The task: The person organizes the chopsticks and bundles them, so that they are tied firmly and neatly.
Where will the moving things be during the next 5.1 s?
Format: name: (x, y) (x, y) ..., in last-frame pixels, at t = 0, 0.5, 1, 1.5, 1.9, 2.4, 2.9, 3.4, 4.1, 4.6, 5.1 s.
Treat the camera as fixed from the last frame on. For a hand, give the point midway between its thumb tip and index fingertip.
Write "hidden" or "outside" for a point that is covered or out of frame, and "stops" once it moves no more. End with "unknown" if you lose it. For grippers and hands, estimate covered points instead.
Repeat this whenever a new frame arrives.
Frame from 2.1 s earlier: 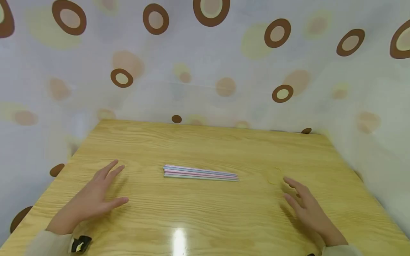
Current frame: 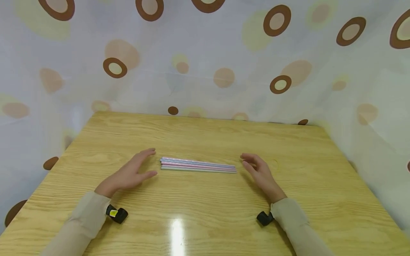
left hand: (163, 160) (171, 159) (176, 160) (176, 159) (176, 161) (176, 163) (177, 164) (177, 164) (177, 165) (177, 165) (180, 165)
right hand: (246, 158) (238, 158) (235, 161) (231, 164) (229, 164) (230, 166) (231, 166) (230, 166) stops

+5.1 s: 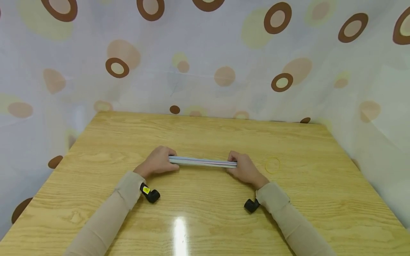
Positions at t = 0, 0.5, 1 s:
right hand: (229, 166) (238, 153) (239, 151)

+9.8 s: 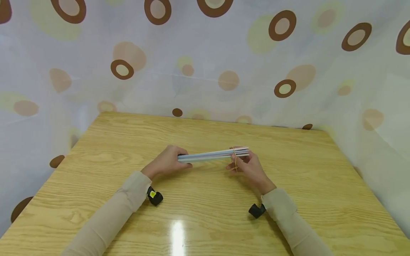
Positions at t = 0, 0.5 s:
yellow rubber band: (235, 160) (237, 152)

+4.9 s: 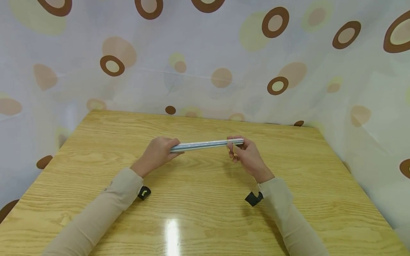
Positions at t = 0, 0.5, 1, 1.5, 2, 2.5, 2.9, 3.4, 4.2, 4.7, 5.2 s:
yellow rubber band: (232, 150) (234, 143) (229, 138) (227, 141) (232, 141) (234, 144) (242, 143) (239, 148) stops
left hand: (187, 150) (191, 151) (195, 152) (197, 159) (203, 160) (202, 162) (197, 157) (189, 154) (186, 152) stops
right hand: (231, 141) (237, 140) (231, 144) (226, 142) (236, 134) (241, 132) (247, 131) (243, 135) (247, 134) (240, 135) (241, 136)

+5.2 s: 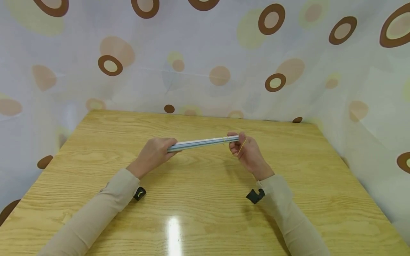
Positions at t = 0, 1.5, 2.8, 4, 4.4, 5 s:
bundle of striped straw-like chopsticks: (202, 143) (202, 147) (204, 154) stops
yellow rubber band: (238, 148) (223, 145) (224, 155) stops
left hand: (184, 149) (184, 153) (189, 157) (193, 157) stops
right hand: (238, 133) (231, 143) (224, 155) (226, 155) stops

